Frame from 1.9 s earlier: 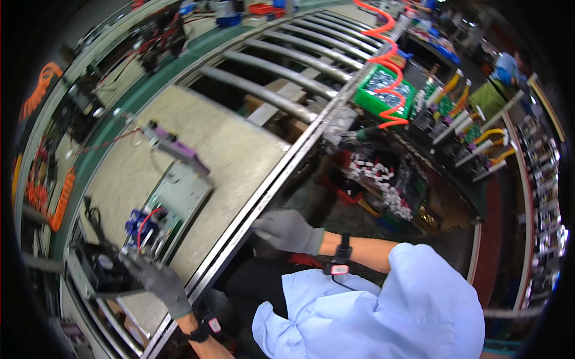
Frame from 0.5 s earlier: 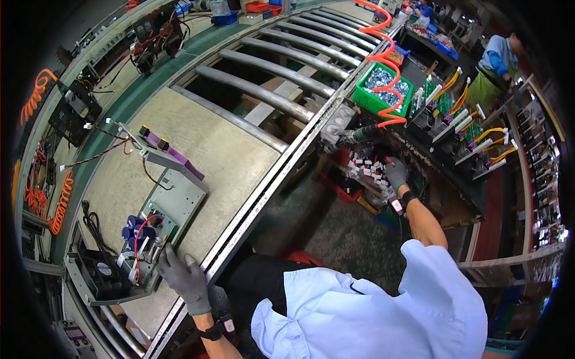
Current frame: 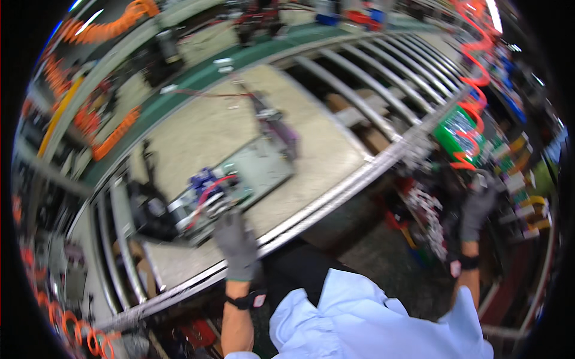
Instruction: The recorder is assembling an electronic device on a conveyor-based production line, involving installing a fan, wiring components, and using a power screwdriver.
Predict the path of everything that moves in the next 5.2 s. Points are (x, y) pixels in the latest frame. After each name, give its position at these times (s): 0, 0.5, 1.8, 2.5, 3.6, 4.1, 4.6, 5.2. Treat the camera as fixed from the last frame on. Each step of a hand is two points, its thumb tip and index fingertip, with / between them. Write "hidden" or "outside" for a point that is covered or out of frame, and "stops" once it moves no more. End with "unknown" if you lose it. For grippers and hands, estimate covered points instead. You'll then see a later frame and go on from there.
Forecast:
gray metal chassis with fan and purple panel: (225, 188) (225, 192) (220, 204) (221, 202) (220, 201) (219, 193) (219, 184) (219, 184)
black wire harness with white connectors: (481, 182) (299, 21) (245, 106) (243, 104) (255, 105) (227, 141) stops
left hand: (245, 225)/(237, 209) (250, 215)/(244, 214) (251, 221)/(247, 221) (253, 223)/(248, 221) (254, 217)/(248, 218) (251, 215)/(245, 213) (242, 215)/(233, 210) (229, 215)/(219, 213)
right hand: (477, 175)/(477, 176) (304, 39)/(286, 21) (230, 180)/(235, 171) (230, 180)/(236, 173) (234, 175)/(237, 170) (221, 179)/(224, 173) (219, 204)/(223, 191) (501, 227)/(502, 230)

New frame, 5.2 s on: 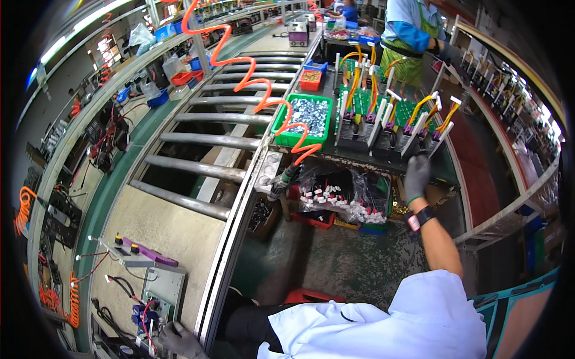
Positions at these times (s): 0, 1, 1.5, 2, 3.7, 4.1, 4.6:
green circuit board assembly: (422, 126) (469, 133) (286, 278) (106, 341) (150, 329) outside outside
left hand: (175, 323)/(168, 325) (193, 328)/(183, 323) (307, 304)/(279, 276) outside outside/(164, 351) outside outside
right hand: (412, 156)/(416, 156) (501, 124)/(492, 134) (411, 178)/(408, 217) (236, 309)/(214, 277) (197, 330)/(182, 325) (190, 356)/(179, 350) (205, 358)/(160, 338)

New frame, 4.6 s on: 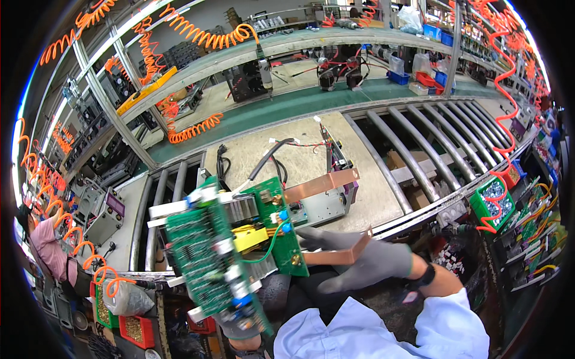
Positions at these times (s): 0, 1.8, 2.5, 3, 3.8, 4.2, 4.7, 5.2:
gray metal chassis with fan and purple panel: (314, 197) (303, 203) (293, 208) (300, 201) (291, 201) (305, 201) (309, 205) (306, 205)
green circuit board assembly: (229, 251) (277, 159) (293, 168) (298, 168) (292, 178) (292, 177) (298, 181) (292, 181)
left hand: (197, 290)/(209, 257) (234, 187)/(252, 181) (273, 182)/(279, 189) (282, 177)/(285, 189) (321, 194)/(305, 204) (282, 232)/(276, 237) (282, 233)/(281, 235) (279, 233)/(275, 234)
right hand: (325, 282)/(309, 235) (357, 120)/(345, 133) (362, 116)/(349, 130) (356, 119)/(347, 123) (283, 196)/(266, 153) (287, 186)/(267, 154) (294, 191)/(268, 161) (287, 197)/(264, 164)

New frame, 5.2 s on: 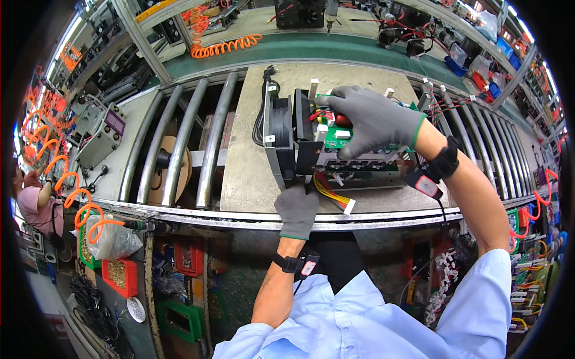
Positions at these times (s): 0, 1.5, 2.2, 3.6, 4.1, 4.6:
gray metal chassis with fan and purple panel: (346, 162) (317, 163) (320, 157) (299, 165) stops
green circuit board assembly: (355, 133) (333, 139) (307, 127) stops
left hand: (309, 185)/(303, 184) (291, 185)/(280, 174) (284, 188)/(276, 187) (248, 198)/(242, 192) (151, 229)/(161, 220) (153, 222)/(155, 225)
right hand: (345, 151)/(325, 102) (327, 153)/(300, 106) (311, 237)/(307, 210) (499, 233)/(500, 231) unknown

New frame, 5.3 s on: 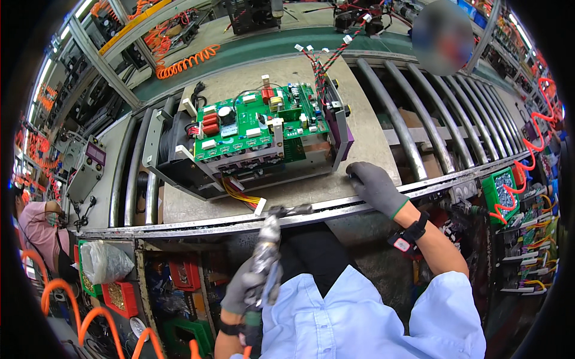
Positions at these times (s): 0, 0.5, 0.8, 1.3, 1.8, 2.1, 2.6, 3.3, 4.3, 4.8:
pneumatic angle driver with orange hose: (265, 254) (294, 226) (292, 222) (291, 225) (293, 227) (288, 224) (256, 223) (259, 211) (287, 214) (303, 223)
small silver bolt with washer: hidden hidden hidden (354, 177) (354, 177) (354, 177) (354, 177) (354, 177) (354, 177) (333, 175)
left hand: (257, 279)/(274, 267) (294, 248)/(306, 236) (278, 230)/(303, 232) (294, 245)/(302, 233) (307, 251)/(309, 237) (312, 249)/(312, 238) (317, 220)/(315, 218) (328, 206)/(320, 201) (318, 201)/(319, 204) (305, 235)/(305, 229)
right hand: (354, 180)/(351, 171) (345, 193)/(342, 181) (342, 188)/(338, 184) (346, 195)/(343, 190) (342, 190)/(338, 188) (340, 184)/(342, 180) (326, 148)/(362, 117) (339, 141)/(350, 134) (361, 157)/(360, 144) (339, 172)/(335, 174)

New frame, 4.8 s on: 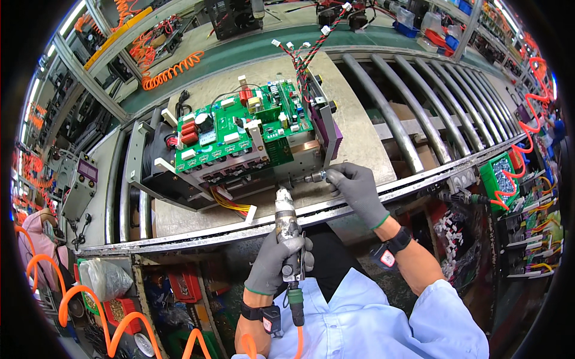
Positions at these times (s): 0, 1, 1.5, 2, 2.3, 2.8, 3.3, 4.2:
pneumatic angle driver with orange hose: (287, 233) (319, 204) (311, 207) (305, 204) (307, 201) (304, 200) (307, 193) (198, 302)
left hand: (299, 240)/(300, 233) (315, 179)/(319, 181) (307, 177)/(315, 182) (304, 172)/(310, 176) (304, 171)/(311, 175) (303, 169)/(307, 173) (305, 164)/(310, 167) (192, 296)/(203, 295)
right hand: (331, 172)/(327, 174) (342, 162)/(341, 151) (332, 173)/(328, 156) (330, 173)/(327, 160) (329, 172)/(326, 156) (329, 170)/(329, 152) (328, 169)/(329, 149) (250, 235)/(235, 223)

